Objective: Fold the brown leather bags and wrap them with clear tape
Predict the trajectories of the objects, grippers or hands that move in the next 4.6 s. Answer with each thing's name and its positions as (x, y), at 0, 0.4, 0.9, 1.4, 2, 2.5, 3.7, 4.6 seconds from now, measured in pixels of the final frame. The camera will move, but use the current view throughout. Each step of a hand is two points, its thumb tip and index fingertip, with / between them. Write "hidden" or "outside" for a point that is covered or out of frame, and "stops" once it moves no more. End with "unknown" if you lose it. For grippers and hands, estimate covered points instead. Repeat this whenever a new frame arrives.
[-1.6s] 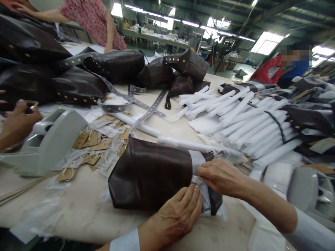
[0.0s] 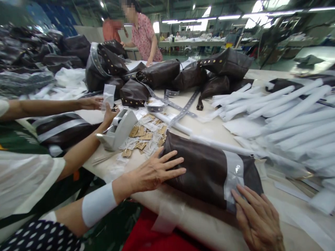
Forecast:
brown leather bag: (209, 171) (207, 170) (210, 173) (211, 172) (216, 179) (224, 179) (225, 182) (219, 182)
white wrapping strip: (215, 141) (215, 141) (205, 141) (202, 138) (189, 129) (187, 151) (189, 165) (189, 165)
left hand: (167, 175)/(185, 171) (165, 174)/(181, 172) (179, 183)/(194, 179) (179, 182)/(194, 178) (180, 184)/(194, 177) (179, 182)/(194, 175) (180, 182)/(191, 178) (181, 182)/(193, 179)
right hand: (238, 209)/(230, 191) (239, 207)/(233, 194) (209, 139)/(214, 148) (200, 134)/(205, 136) (190, 130)/(195, 130) (191, 159)/(191, 151) (195, 197)/(180, 190) (189, 203)/(180, 198)

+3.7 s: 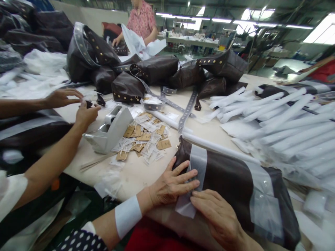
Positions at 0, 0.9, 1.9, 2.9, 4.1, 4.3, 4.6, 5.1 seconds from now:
brown leather bag: (233, 188) (229, 189) (231, 189) (231, 191) (231, 189) (231, 187) (232, 185) (234, 181)
white wrapping strip: (196, 171) (195, 170) (197, 166) (197, 166) (197, 165) (197, 166) (197, 162) (198, 162)
left hand: (185, 188)/(197, 184) (187, 189)/(199, 185) (186, 197)/(201, 193) (187, 196)/(201, 191) (187, 195)/(201, 193) (185, 197)/(200, 188) (192, 198)/(199, 182) (191, 182)/(197, 176)
right hand: (205, 207)/(190, 201) (199, 213)/(188, 208) (201, 228)/(188, 222) (193, 230)/(185, 215) (194, 227)/(182, 222) (199, 203)/(189, 201) (200, 186)/(195, 187) (201, 181)/(198, 181)

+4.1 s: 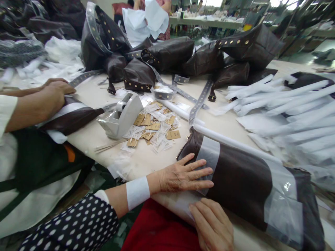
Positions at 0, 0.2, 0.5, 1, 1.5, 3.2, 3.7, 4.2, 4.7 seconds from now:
brown leather bag: (245, 185) (245, 183) (246, 181) (250, 178) (252, 180) hidden (242, 178) (243, 176) (235, 182)
piece of clear tape: hidden hidden hidden hidden hidden outside outside (245, 219) (202, 166)
left hand: (194, 186)/(209, 185) (193, 187)/(209, 181) (200, 189)/(208, 174) (201, 174)/(207, 169) (195, 188)/(204, 182) unknown
right hand: (200, 216)/(189, 210) (207, 195)/(198, 191) (210, 179)/(205, 178) (211, 174)/(208, 174) (211, 170)/(208, 175) outside unknown

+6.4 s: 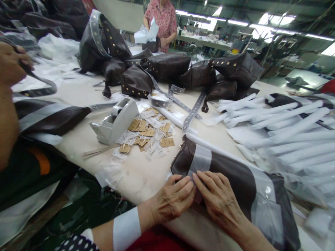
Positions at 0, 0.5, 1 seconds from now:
right hand: (204, 190)/(192, 178) (202, 190)/(190, 185) (208, 189)/(197, 172)

